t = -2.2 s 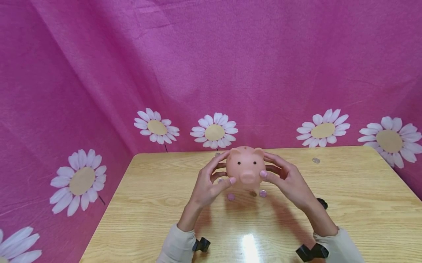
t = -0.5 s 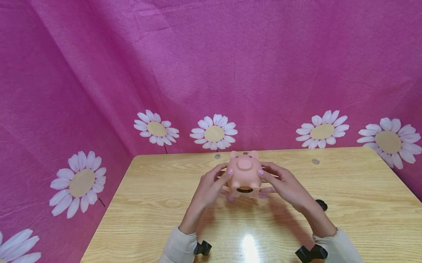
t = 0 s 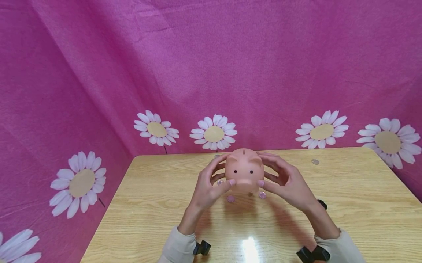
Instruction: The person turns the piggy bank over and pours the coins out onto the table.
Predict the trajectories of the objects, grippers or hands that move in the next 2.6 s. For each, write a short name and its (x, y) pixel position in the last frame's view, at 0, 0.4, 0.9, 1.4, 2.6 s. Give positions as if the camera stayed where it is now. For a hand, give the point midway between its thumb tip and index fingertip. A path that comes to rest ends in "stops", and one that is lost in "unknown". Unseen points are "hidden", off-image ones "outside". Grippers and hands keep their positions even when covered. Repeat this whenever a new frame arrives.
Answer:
pink piggy bank: (245, 170) (245, 169) (242, 171) (225, 173) (197, 192)
left hand: (235, 165) (236, 165) (234, 166) (220, 168) (194, 186)
right hand: (259, 168) (259, 169) (256, 169) (238, 169) (207, 188)

